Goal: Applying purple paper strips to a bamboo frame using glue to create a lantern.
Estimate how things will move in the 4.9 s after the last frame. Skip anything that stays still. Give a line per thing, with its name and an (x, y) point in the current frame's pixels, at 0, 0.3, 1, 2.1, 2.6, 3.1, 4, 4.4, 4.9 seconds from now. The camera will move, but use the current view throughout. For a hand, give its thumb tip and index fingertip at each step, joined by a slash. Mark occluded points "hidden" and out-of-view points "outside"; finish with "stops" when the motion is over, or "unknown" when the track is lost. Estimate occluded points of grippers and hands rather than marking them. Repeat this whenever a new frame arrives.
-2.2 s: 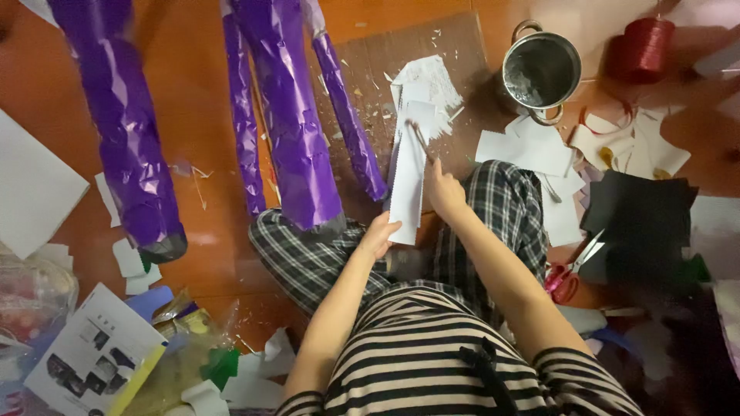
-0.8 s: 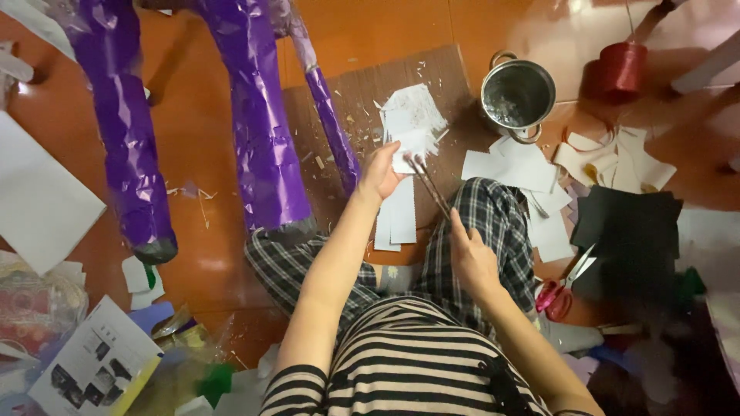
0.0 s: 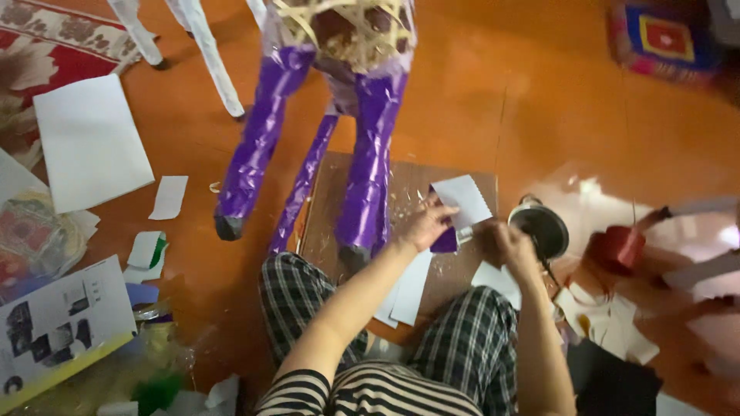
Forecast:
bamboo animal frame with purple legs: (347, 92) (347, 92) (347, 92) (348, 76) (350, 78) (354, 89) stops
purple paper strip with white back: (459, 206) (438, 172) (391, 62) (386, 39) (399, 51) (412, 50) (397, 60) (396, 70) hidden
left hand: (454, 208)/(456, 195) (420, 178)/(423, 161) (372, 52)/(378, 75) (393, 68)/(390, 69) (390, 77)/(367, 51) (399, 132)/(375, 101) (395, 130)/(364, 98) (399, 140)/(368, 101) (405, 143)/(365, 105)
right hand: (497, 226)/(489, 227) (454, 186)/(451, 180) (425, 67)/(422, 64) (402, 65)/(408, 45) (392, 69)/(418, 55) (435, 48)/(423, 54) (437, 48)/(437, 36) (425, 30)/(412, 40) (373, 60)/(403, 10)

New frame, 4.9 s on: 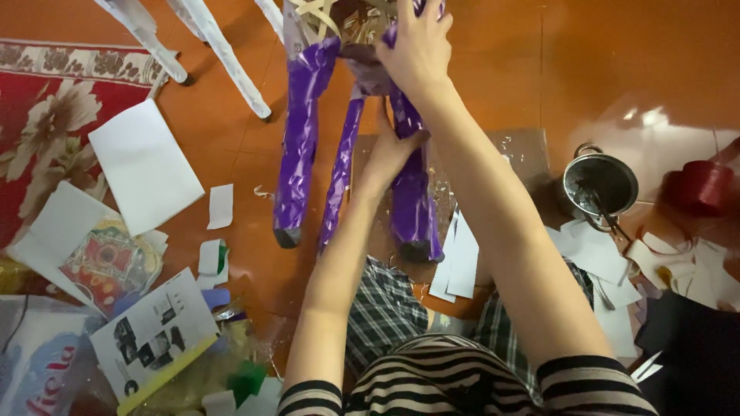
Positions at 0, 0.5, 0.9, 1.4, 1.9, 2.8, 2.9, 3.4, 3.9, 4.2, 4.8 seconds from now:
bamboo animal frame with purple legs: (364, 79) (385, 95) (406, 111) (403, 132) (406, 137) (396, 121) stops
glue chopsticks: (609, 220) (609, 220) (609, 220) (609, 220) (609, 220) (609, 220) (600, 193) (582, 201) (567, 189) (484, 234) (461, 255)
purple paper strip with white back: (465, 260) (465, 260) (465, 260) (465, 260) (465, 260) (465, 260) (465, 260) (465, 260) (486, 207) (483, 203) (476, 208)
left hand: (429, 134)/(379, 99) (386, 192)/(426, 189) (382, 214)/(421, 206) (374, 214)/(412, 207) (384, 218)/(400, 200) (454, 288)/(436, 272) (454, 285)/(437, 272) (447, 278)/(436, 271) (448, 278)/(439, 274) (453, 279)/(451, 270) (449, 283)/(456, 276)

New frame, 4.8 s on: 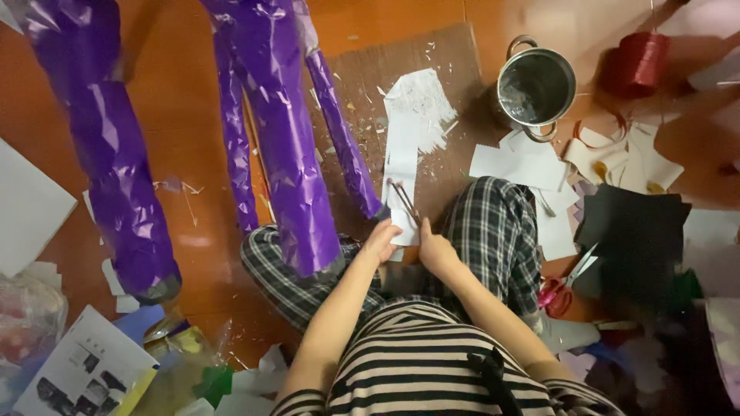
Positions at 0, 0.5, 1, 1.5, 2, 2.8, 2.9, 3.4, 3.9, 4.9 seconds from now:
bamboo animal frame with purple legs: (272, 98) (272, 98) (272, 98) (272, 98) (272, 98) (272, 98) (272, 98) (272, 98) (79, 86) (119, 94)
glue chopsticks: (407, 205) (423, 123) (437, 195) (515, 144) (503, 204) stops
purple paper strip with white back: (401, 176) (398, 171) (410, 151) (398, 169) (316, 248) (42, 177) (58, 162) (23, 171) (40, 156) outside
left hand: (401, 230)/(408, 220) (396, 185)/(400, 174) (392, 137)/(405, 132) (389, 156)/(395, 143) (329, 216)/(334, 188) outside/(16, 180) outside outside (23, 147)/(21, 135) outside
right hand: (424, 237)/(430, 210) (443, 174)/(445, 145) (461, 243)/(455, 209) (521, 159)/(534, 156) (343, 247)/(345, 242) (80, 106)/(89, 113) (79, 93)/(80, 98) (67, 103)/(102, 116) (75, 110)/(100, 133) outside

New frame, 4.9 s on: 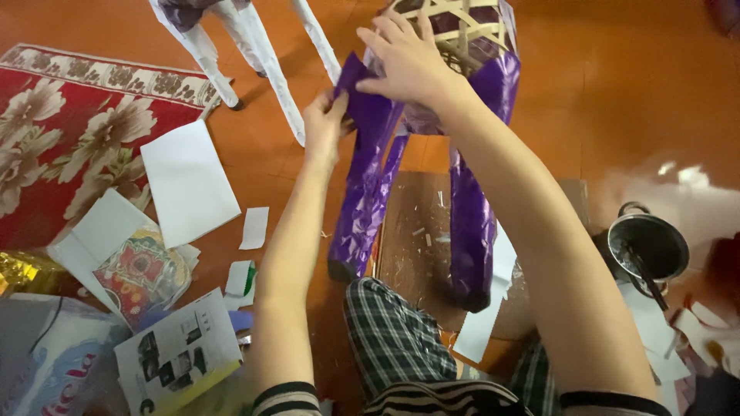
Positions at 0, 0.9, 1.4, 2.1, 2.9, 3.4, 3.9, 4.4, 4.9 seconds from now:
bamboo animal frame with purple legs: (430, 118) (443, 117) (432, 121) (443, 122) (491, 173) stops
glue chopsticks: (647, 281) (647, 281) (647, 281) (647, 281) (647, 281) (661, 251) (657, 266) (664, 264) (516, 265)
purple paper strip with white back: (364, 98) (371, 108) (375, 113) hidden hidden hidden hidden hidden hidden
purple paper strip with white back: (486, 310) (486, 310) (486, 310) (486, 310) (486, 310) (486, 310) (486, 290) stops
left hand: (344, 91)/(348, 100) (367, 101)/(391, 100) (391, 134)/(361, 96) (358, 244)/(343, 202) (436, 313)/(438, 312) (473, 330)/(463, 317) (471, 328)/(465, 316) (472, 325)/(466, 322) (470, 329)/(460, 322)
right hand: (362, 88)/(365, 32) (377, 63)/(373, 25) (369, 95)/(362, 81) (500, 233)/(525, 184) (478, 333)/(477, 336) (649, 269)/(660, 262) (653, 299)/(656, 296) (639, 301)/(628, 295) (512, 310)/(521, 283)

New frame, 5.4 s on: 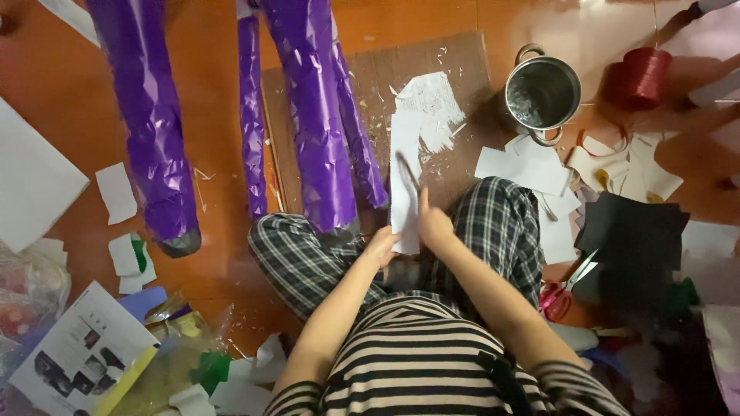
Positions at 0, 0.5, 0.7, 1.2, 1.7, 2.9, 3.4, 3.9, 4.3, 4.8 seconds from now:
bamboo animal frame with purple legs: (310, 87) (310, 87) (310, 87) (310, 87) (310, 87) (310, 87) (310, 87) (169, 42) (151, 46) (182, 68)
glue chopsticks: (409, 173) (442, 161) (445, 186) (545, 152) (536, 312) stops
purple paper strip with white back: (405, 183) (422, 147) (439, 138) (433, 164) (292, 406) (125, 49) (123, 20) outside outside outside
left hand: (405, 231)/(411, 226) (410, 158)/(415, 154) (406, 135)/(415, 133) (393, 129)/(409, 119) (387, 193)/(387, 171) (36, 42)/(43, 47) outside (128, 13)/outside outside outside
right hand: (425, 217)/(428, 187) (455, 210)/(460, 185) (455, 238)/(459, 208) (531, 181)/(534, 171) (411, 213)/(413, 195) outside outside outside outside (65, 21)/outside

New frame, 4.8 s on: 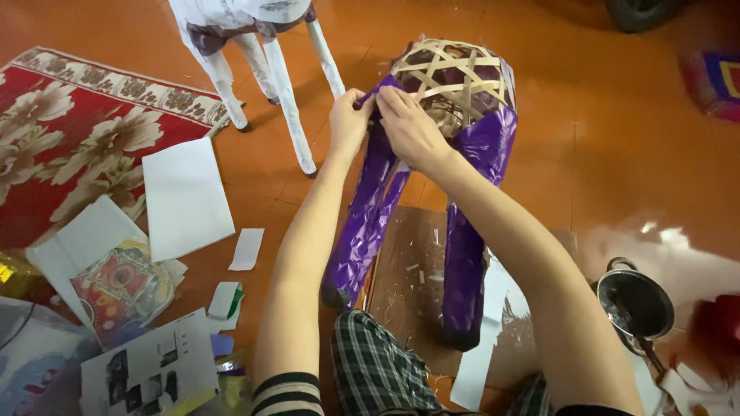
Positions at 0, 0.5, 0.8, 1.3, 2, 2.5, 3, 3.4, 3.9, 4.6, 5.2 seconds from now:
bamboo animal frame with purple legs: (434, 156) (439, 155) (427, 157) (459, 172) stops
glue chopsticks: (643, 343) (643, 343) (643, 343) (643, 343) (668, 282) (628, 301) (505, 288) (496, 334) (531, 336) (622, 318) (622, 318)
purple paper strip with white back: (379, 95) (385, 109) (382, 119) hidden hidden hidden hidden hidden hidden hidden hidden
purple paper strip with white back: (480, 352) (480, 352) (480, 352) (480, 352) (480, 352) (499, 308) (485, 312) (484, 312) (511, 292) (512, 301) (374, 330)
left hand: (373, 94)/(371, 104) (374, 100)/(395, 101) (363, 107)/(379, 114) (398, 303)/(399, 308) (461, 351)/(450, 340) (462, 352)/(453, 342) (456, 356)/(453, 348) (466, 343)/(472, 343) (481, 282)/(491, 282) (488, 293)/(493, 282) (371, 261)/(386, 250)
right hand: (386, 123)/(377, 96) (389, 95)/(389, 84) (387, 76)/(388, 62) (500, 323)/(497, 316) (639, 308)/(639, 304) (605, 322)/(598, 315) (508, 327)/(500, 302) (507, 373)/(502, 354) (524, 394)/(523, 371) (565, 311)/(569, 309) (401, 372)/(396, 363)

